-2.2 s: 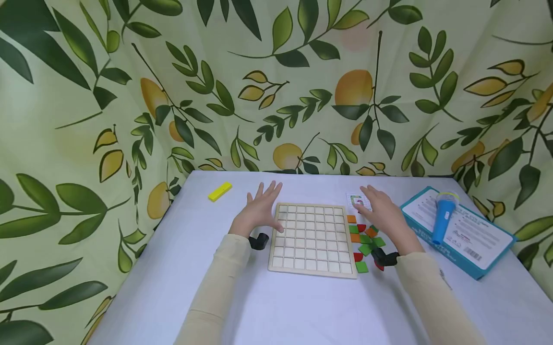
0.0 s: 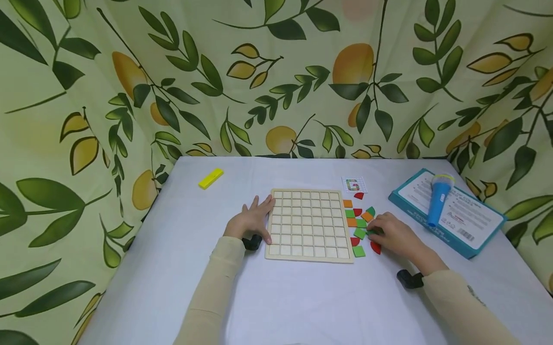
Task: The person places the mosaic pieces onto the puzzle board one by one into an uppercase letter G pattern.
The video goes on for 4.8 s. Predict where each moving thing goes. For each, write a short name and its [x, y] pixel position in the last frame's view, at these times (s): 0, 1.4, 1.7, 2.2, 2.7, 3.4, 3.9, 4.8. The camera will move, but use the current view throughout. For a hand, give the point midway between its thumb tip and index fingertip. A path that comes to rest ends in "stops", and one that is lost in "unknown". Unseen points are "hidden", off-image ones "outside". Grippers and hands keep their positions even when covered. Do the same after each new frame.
dark green quarter-circle tile: [374, 231] [371, 235] [370, 224] [322, 200] [290, 202] stops
right hand: [372, 238] [376, 240] [373, 229] [326, 205] [292, 203] [288, 205] [288, 205] [334, 194]

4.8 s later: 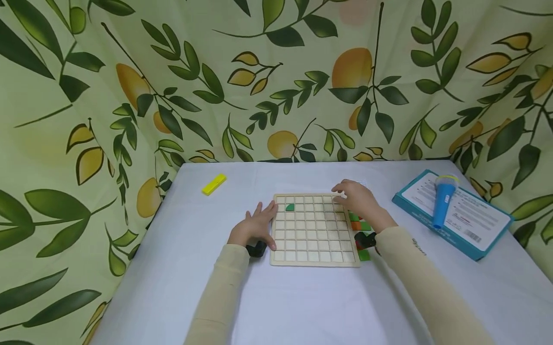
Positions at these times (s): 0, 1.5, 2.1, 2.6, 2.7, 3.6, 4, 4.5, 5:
light green square tile: [353, 217] [354, 214] [334, 205] [304, 205] [302, 205] stops
right hand: [336, 198] [354, 219] [336, 208] [306, 206] [303, 207] [298, 209] [309, 205] [337, 204] [349, 206]

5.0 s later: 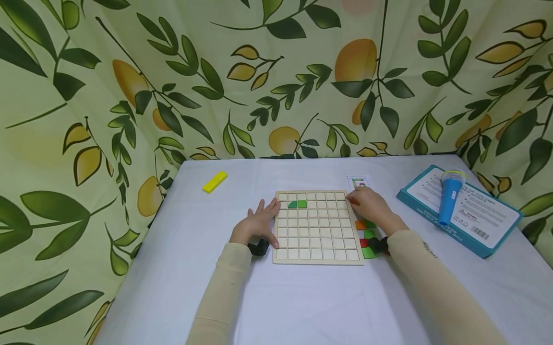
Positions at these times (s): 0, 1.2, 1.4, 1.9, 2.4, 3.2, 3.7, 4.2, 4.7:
orange square tile: [353, 201] [331, 199] [325, 200] [313, 202] stops
right hand: [353, 203] [334, 201] [327, 202] [314, 204] [312, 205] [332, 203] [384, 210] stops

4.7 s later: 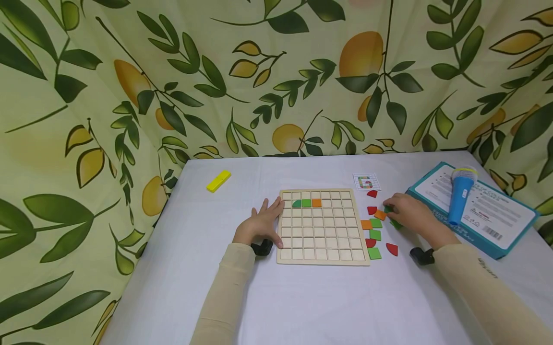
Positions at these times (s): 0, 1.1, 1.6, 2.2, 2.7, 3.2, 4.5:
dark green quarter-circle tile: [388, 208] [352, 195] [330, 199] [325, 202] stops
right hand: [390, 213] [352, 197] [331, 202] [326, 205] [325, 205] [343, 199] [379, 228]

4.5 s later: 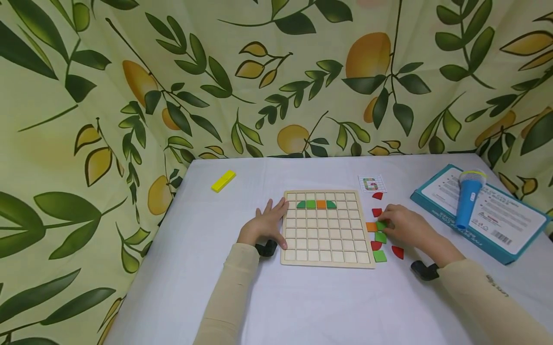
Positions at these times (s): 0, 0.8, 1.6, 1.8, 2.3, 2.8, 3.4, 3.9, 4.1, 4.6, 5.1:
light green square tile: [381, 225] [350, 213] [312, 210] [308, 211] [300, 211] stops
orange square tile: [385, 217] [385, 217] [385, 217] [385, 217] [385, 217] [385, 217] [385, 217] [386, 217] [386, 217] [387, 217] [370, 210]
right hand: [385, 230] [352, 217] [315, 215] [311, 215] [302, 216] [301, 214] [327, 208] [378, 213] [386, 217] [391, 221] [373, 214]

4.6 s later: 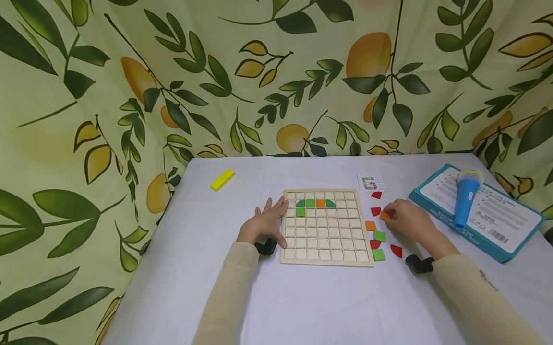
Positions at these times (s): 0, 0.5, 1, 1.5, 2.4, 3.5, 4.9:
orange square tile: [385, 216] [369, 209] [328, 210] [306, 215] [301, 220] stops
light green square tile: [400, 225] [400, 225] [400, 225] [400, 225] [400, 225] [401, 221] [339, 217]
right hand: [389, 220] [372, 213] [330, 212] [306, 219] [303, 221] [397, 223] [342, 218]

